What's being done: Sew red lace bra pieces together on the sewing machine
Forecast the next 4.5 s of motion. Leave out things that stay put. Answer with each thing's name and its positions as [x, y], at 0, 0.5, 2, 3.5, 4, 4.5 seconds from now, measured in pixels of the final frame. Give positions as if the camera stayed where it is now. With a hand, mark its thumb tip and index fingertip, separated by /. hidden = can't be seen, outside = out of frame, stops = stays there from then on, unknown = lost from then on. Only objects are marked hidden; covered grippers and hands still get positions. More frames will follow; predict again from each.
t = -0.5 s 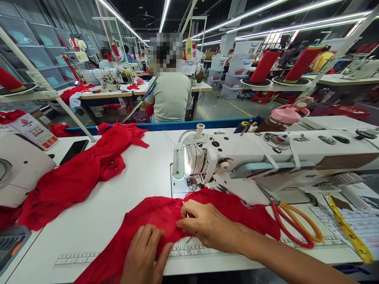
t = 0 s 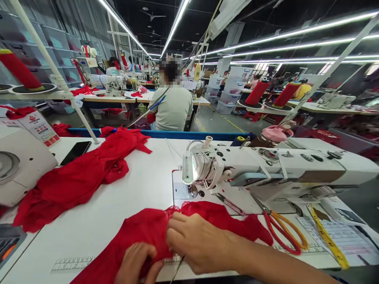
red lace bra: [166, 229] [122, 207] [172, 212] [185, 213] stops
thin metal pick tool: [176, 271] [145, 184] [188, 218] [202, 227] [200, 228] hidden
right hand: [175, 246]/[172, 246] [133, 206]/[136, 207] [189, 216]/[187, 215] [204, 217]/[192, 211] [205, 220]/[191, 208] [206, 222]/[192, 208]

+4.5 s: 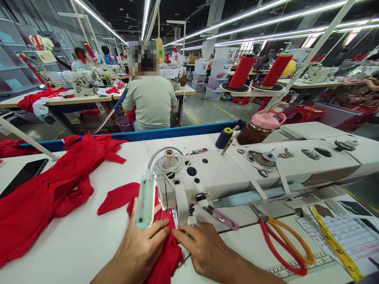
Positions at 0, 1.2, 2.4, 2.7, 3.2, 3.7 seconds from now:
red lace bra: [166, 245] [159, 219] [157, 213] [157, 212] [156, 212] [153, 210]
left hand: [159, 230]/[170, 227] [157, 242]/[170, 227] [144, 231]/[166, 219] [145, 231]/[166, 217] [145, 234]/[165, 219] [157, 220]/[167, 214]
right hand: [192, 248]/[173, 232] [190, 234]/[177, 232] [189, 228]/[172, 217] [187, 229]/[173, 220] [190, 232]/[171, 216] [191, 231]/[185, 232]

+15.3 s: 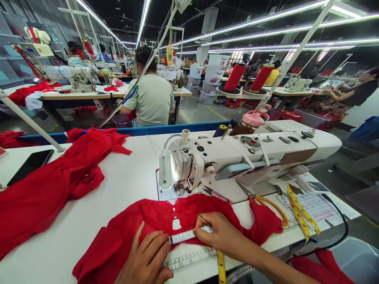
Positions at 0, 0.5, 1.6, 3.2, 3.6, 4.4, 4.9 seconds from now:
yellow and white measuring tape: [189, 235] [192, 234] [193, 237] [304, 212] stops
thin metal pick tool: [204, 220] hidden hidden hidden hidden hidden [211, 209]
left hand: [176, 271]/[170, 246] [176, 271]/[174, 238] [174, 264]/[175, 236] [171, 254]/[175, 240] [168, 238]/[167, 211] [166, 240]/[165, 209] [163, 239]/[162, 209]
right hand: [199, 231]/[204, 237] [201, 225]/[207, 231] [201, 224]/[207, 232] [203, 247]/[196, 249] [185, 244]/[180, 215] [184, 234]/[178, 218] [199, 202]/[198, 210]

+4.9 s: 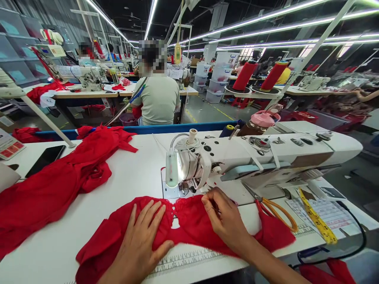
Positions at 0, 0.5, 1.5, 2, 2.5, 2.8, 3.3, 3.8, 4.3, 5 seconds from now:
thin metal pick tool: [216, 209] [178, 216] [194, 229] [188, 230] [189, 232] [191, 231] [190, 231] [191, 231] [191, 232] hidden
left hand: [167, 236]/[166, 207] [179, 223]/[169, 217] [175, 222]/[179, 221] [172, 228]/[174, 209] [174, 228]/[171, 209] [175, 226]/[175, 209] [176, 224]/[176, 209] [175, 223]/[177, 211] [173, 222]/[178, 211] [171, 233]/[172, 206]
right hand: [204, 201]/[202, 209] [179, 221]/[178, 216] [188, 213]/[180, 213] [181, 231]/[180, 211] [181, 233]/[180, 210] [181, 231]/[180, 209] [182, 229]/[180, 209] [181, 228]/[180, 209] [183, 224]/[180, 208] [184, 240]/[179, 207]

